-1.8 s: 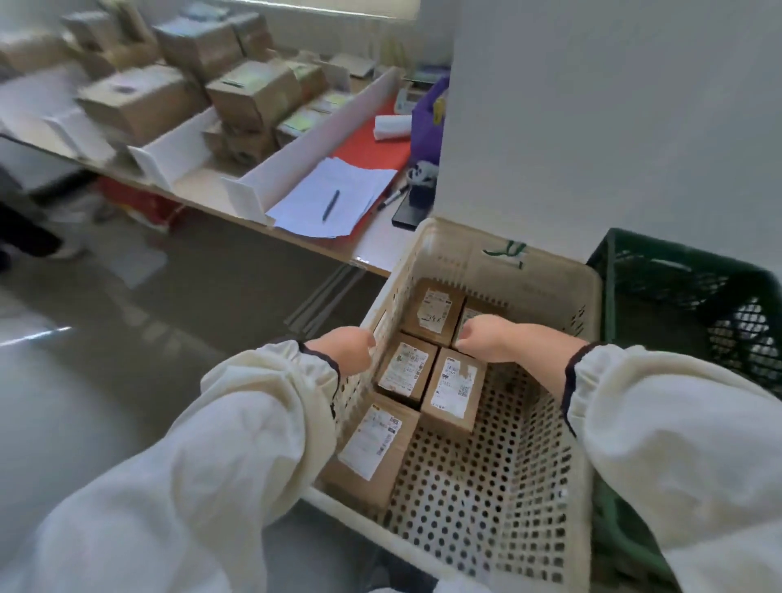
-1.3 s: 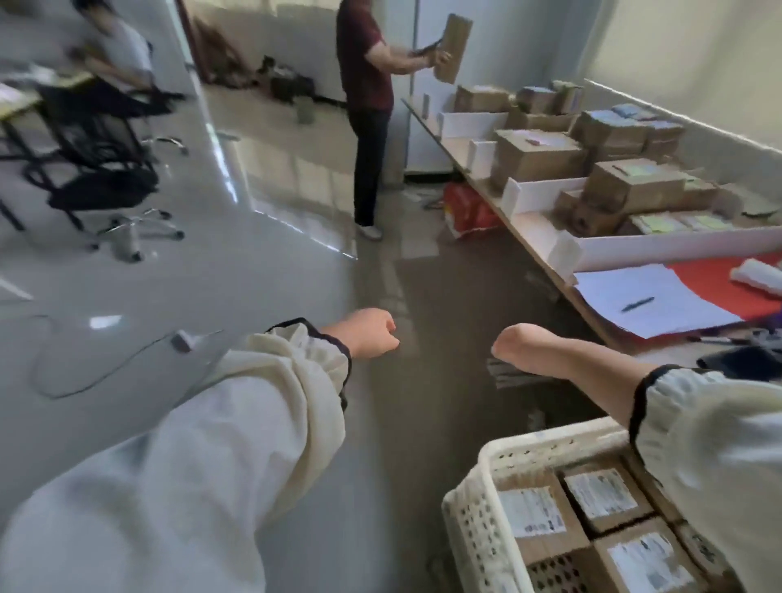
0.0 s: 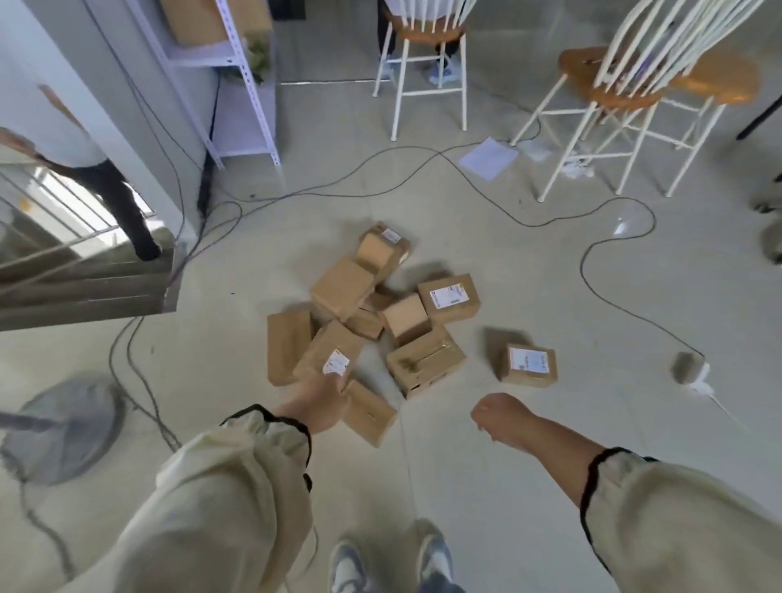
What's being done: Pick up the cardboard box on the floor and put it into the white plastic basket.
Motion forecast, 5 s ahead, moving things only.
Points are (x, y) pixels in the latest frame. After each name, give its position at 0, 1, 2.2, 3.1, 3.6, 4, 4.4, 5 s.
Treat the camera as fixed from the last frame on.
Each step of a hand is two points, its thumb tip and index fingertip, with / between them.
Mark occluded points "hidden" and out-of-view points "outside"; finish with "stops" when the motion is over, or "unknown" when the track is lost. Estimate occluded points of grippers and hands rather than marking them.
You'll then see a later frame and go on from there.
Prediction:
small cardboard box with blue-marked white label: (368, 412) (370, 410) (372, 409) (377, 414) (377, 414) (388, 403) (474, 295) (726, 101)
left hand: (343, 397)/(341, 388) (354, 386)/(348, 377) (350, 421)/(345, 412) (360, 407)/(361, 411) (364, 407)/(365, 414) (366, 392)/(371, 402) (427, 267)/(434, 297) outside/(606, 103)
right hand: (476, 411)/(476, 415) (394, 404)/(391, 414) (389, 401)/(398, 393) (393, 409)/(398, 395) (393, 406)/(395, 397) (407, 395)/(408, 381) (516, 278)/(516, 262) outside

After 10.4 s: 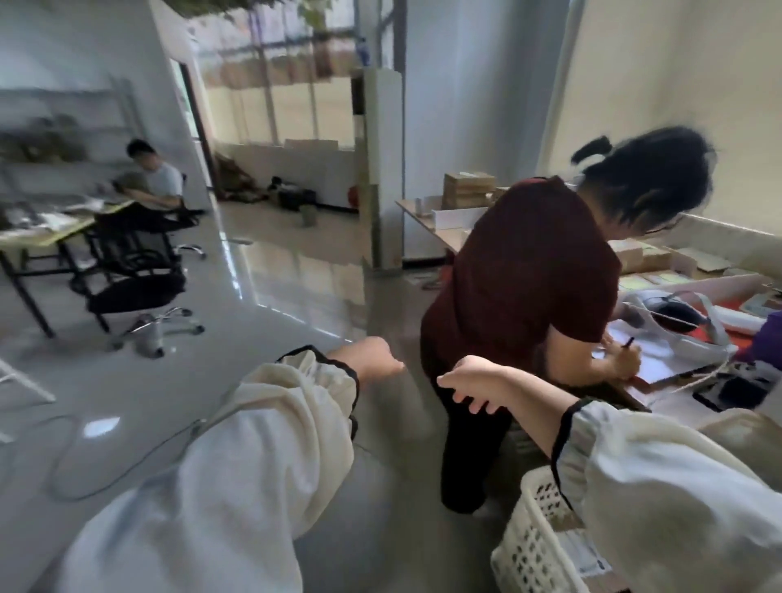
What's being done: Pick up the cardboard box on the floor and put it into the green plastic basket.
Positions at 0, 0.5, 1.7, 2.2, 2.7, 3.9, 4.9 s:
small cardboard box with orange-marked white label: hidden outside outside outside (123, 591) (64, 520) (78, 324)
left hand: (398, 363)/(384, 370) outside (21, 551)/(29, 558) outside outside (41, 526)/(43, 527) (58, 311)/(60, 319)
right hand: (437, 381)/(449, 395) (18, 473)/(48, 483) (93, 506)/(95, 510) (136, 565)/(145, 558) (121, 569)/(126, 568) (80, 497)/(76, 506) (112, 305)/(104, 320)

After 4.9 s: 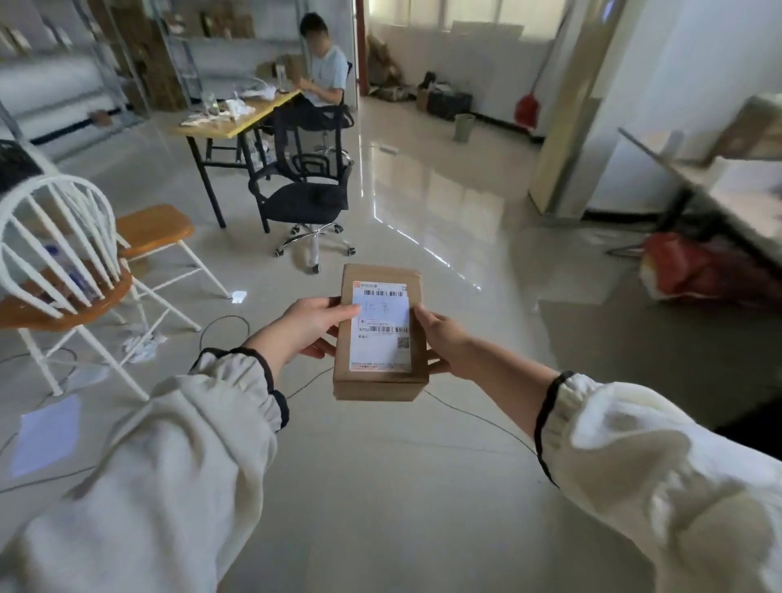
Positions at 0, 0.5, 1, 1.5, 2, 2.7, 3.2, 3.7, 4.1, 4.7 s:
small cardboard box with orange-marked white label: (380, 331) (754, 339) outside hidden hidden hidden hidden hidden hidden hidden
left hand: (358, 307)/(358, 318) (723, 295)/(707, 310) outside unknown
right hand: (416, 303)/(398, 320) outside/(758, 336) outside unknown

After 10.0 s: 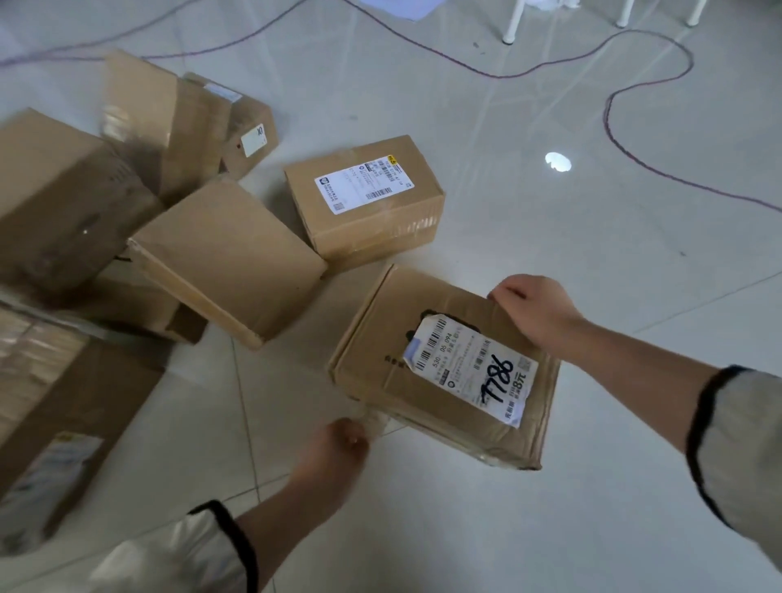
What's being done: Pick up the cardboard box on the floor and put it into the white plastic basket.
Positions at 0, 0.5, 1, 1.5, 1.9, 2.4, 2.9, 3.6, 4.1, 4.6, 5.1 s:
larger worn cardboard box marked 7786: (447, 364) (411, 373) (413, 371) (453, 309) hidden hidden hidden hidden hidden hidden hidden
left hand: (357, 437)/(366, 452) (353, 314)/(364, 326) (370, 343)/(364, 324) (398, 270)/(405, 276) unknown
right hand: (500, 286)/(495, 309) (474, 371)/(467, 397) (454, 329)/(438, 330) (506, 263)/(476, 282) unknown

